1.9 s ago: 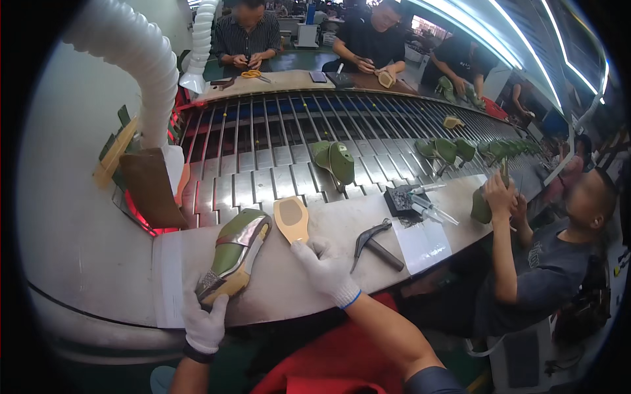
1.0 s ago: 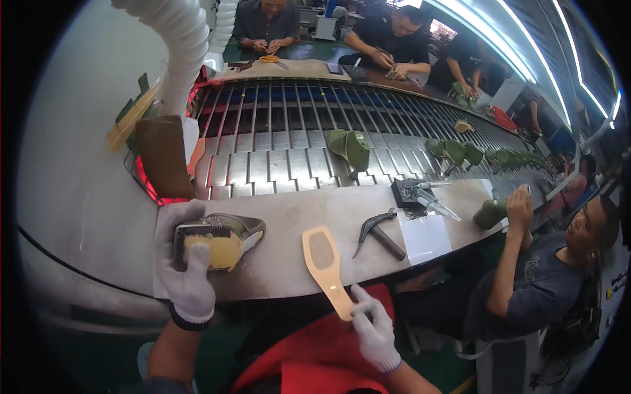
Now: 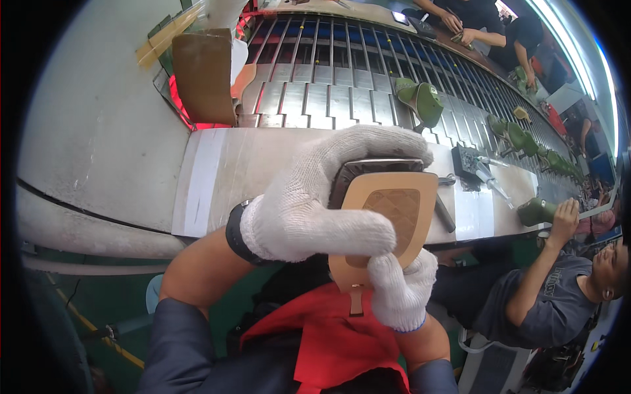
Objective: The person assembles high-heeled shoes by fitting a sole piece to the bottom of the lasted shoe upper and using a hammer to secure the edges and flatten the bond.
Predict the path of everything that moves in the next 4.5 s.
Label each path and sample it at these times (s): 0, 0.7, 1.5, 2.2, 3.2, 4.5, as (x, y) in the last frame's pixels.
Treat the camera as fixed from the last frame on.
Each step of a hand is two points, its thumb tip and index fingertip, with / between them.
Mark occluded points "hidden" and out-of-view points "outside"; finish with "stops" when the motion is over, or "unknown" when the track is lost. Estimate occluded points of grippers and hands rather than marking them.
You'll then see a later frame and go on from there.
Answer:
green lasted shoe upper with silver trim: (360, 175) (354, 181) (365, 176) (364, 163) (309, 208) (315, 205)
tan sole with silver heel: (383, 227) (379, 223) (391, 222) (393, 210) (279, 241) (335, 200)
left hand: (392, 228)/(410, 142) (391, 244)/(415, 150) (401, 222)/(422, 143) (375, 159)/(409, 128) (273, 170)/(268, 166) (296, 102)/(317, 121)
right hand: (370, 252)/(354, 244) (368, 253)/(353, 250) (382, 248)/(367, 227) (395, 222)/(372, 212) (283, 273)/(295, 266) (350, 247)/(361, 225)

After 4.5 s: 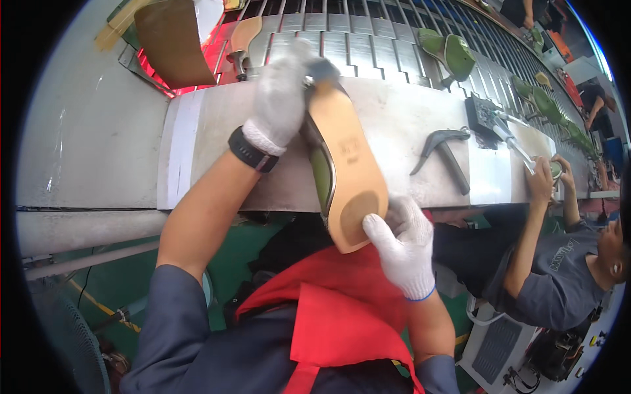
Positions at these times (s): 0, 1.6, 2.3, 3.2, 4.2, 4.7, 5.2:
green lasted shoe upper with silver trim: (323, 169) (316, 174) (342, 183) (348, 183) (305, 163) (309, 153) (315, 168)
tan sole with silver heel: (348, 163) (334, 180) (372, 186) (380, 185) (315, 189) (312, 204) (327, 191)
left hand: (294, 47)/(321, 69) (330, 76)/(350, 88) (402, 94)/(409, 104) (403, 96)/(400, 92) (305, 212)/(291, 161) (315, 202)/(309, 157) (314, 201)/(311, 152)
right hand: (366, 218)/(378, 190) (382, 138)/(385, 131) (383, 116)/(392, 110) (369, 148)/(384, 125) (319, 195)/(316, 140) (329, 186)/(328, 167) (345, 187)/(337, 145)

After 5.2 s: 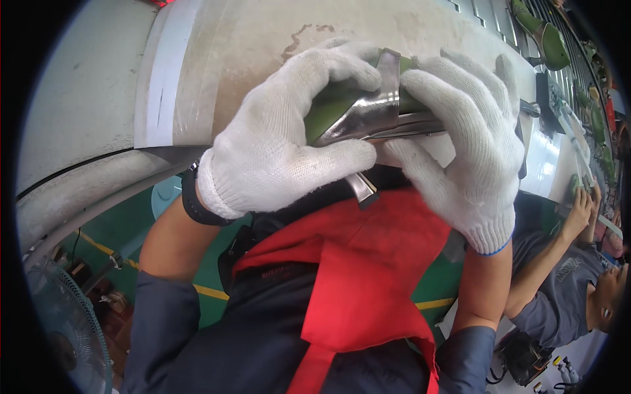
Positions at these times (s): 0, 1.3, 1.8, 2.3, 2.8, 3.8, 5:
green lasted shoe upper with silver trim: (373, 101) (390, 91) (421, 98) (443, 101) (449, 106) (446, 105) (456, 108)
tan sole with silver heel: (385, 140) (380, 143) (418, 136) (464, 118) (472, 109) (456, 126) (475, 111)
shoemaker's hammer: (525, 113) (525, 113) (515, 117) (534, 165) (548, 131) (543, 129) (491, 203)
left hand: (362, 151)/(370, 77) (348, 130)/(369, 73) (363, 139)/(389, 60) (424, 141)/(469, 62) (426, 170)/(484, 105) (405, 171)/(473, 67) (416, 159)/(476, 70)
right hand: (408, 138)/(416, 77) (411, 137)/(421, 72) (518, 121)/(532, 103) (512, 134)/(512, 115) (554, 115)/(512, 90) (526, 122)/(510, 93) (452, 176)/(495, 148)

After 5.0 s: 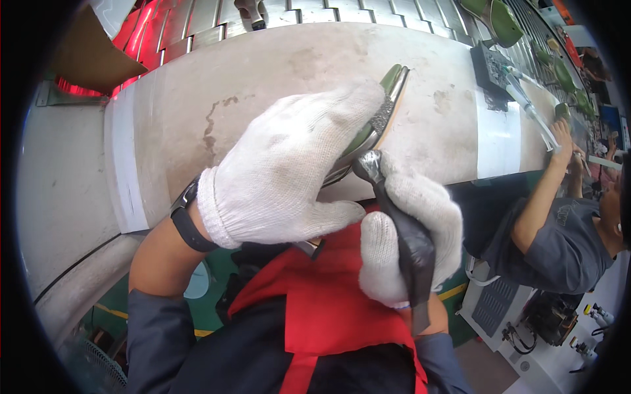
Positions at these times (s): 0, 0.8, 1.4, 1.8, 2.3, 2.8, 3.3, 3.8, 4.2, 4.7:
green lasted shoe upper with silver trim: (363, 138) (340, 141) (342, 130) (355, 132) (333, 12) (469, 170) (306, 220) (285, 165) (285, 154) (283, 155)
tan sole with silver heel: (385, 133) (341, 178) (366, 150) (374, 140) (398, 30) (498, 168) (406, 320) (333, 184) (335, 169) (334, 164)
shoemaker's hammer: (404, 231) (339, 253) (469, 185) (493, 102) (471, 146) hidden hidden (395, 277) (396, 262) (386, 308)
left hand: (341, 196)/(372, 92) (313, 201)/(330, 99) (341, 170)/(352, 75) (350, 165)/(366, 77) (389, 144)/outside (467, 209)/(552, 88) (399, 274)/(459, 243) (321, 213)/(308, 199) (326, 219)/(322, 205) (321, 212)/(325, 206)
right hand: (365, 211)/(397, 175) (323, 246)/(328, 214) (425, 184)/(435, 143) (444, 90)/(428, 77) (443, 108)/(432, 101) (473, 386)/(540, 278) outside/(514, 328) (381, 251)/(372, 218) (389, 252)/(381, 214) (365, 280)/(359, 257)

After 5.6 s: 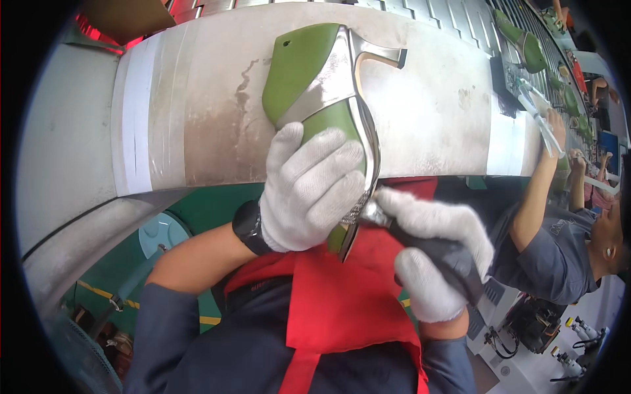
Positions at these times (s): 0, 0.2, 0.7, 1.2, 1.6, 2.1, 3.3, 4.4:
green lasted shoe upper with silver trim: (323, 116) (321, 116) (319, 123) (326, 136) (326, 123) (328, 123) (347, 107) (406, 79)
tan sole with silver heel: (373, 133) (369, 131) (365, 121) (372, 120) (374, 128) (376, 134) (395, 127) (506, 209)
shoemaker's hammer: (429, 246) (442, 217) (445, 136) (435, 95) (432, 94) (442, 67) (413, 298) (573, 218)
left hand: (348, 181)/(360, 173) (347, 180)/(355, 175) (355, 188)/(356, 192) (361, 209)/(370, 210) (365, 195)/(376, 196) (363, 186)/(370, 184) (378, 167)/(391, 158) (481, 181)/(557, 144)
right hand: (399, 253)/(413, 205) (421, 224)/(419, 195) (416, 163)/(417, 133) (407, 114)/(401, 96) (408, 98)/(394, 86) (399, 76)/(394, 80) (379, 286)/(392, 259) (581, 226)/(583, 148)

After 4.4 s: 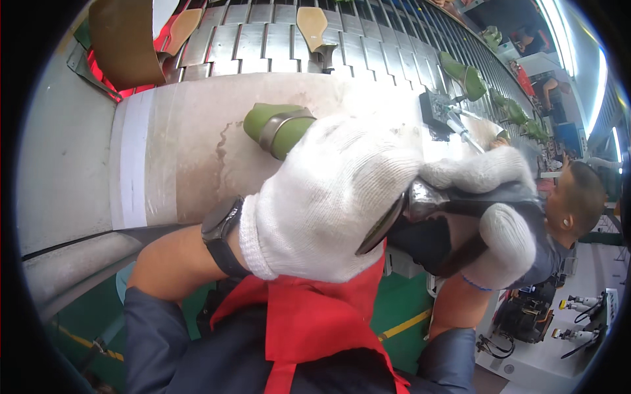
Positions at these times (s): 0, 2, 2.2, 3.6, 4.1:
green lasted shoe upper with silver trim: (296, 143) (271, 114) (261, 125) (412, 125) (420, 49)
tan sole with silver heel: (392, 219) (257, 154) (238, 161) (390, 156) (407, 67)
shoemaker's hammer: (471, 209) (398, 146) (395, 153) stops
left hand: (374, 203)/(425, 155) (221, 177)/(214, 119) (158, 162)/(192, 116) (335, 182)/(327, 133) (331, 173)/(329, 136)
right hand: (468, 211)/(478, 148) (389, 180)/(392, 153) (384, 194)/(358, 171) (433, 183)/(409, 148) (417, 53)/(425, 56)

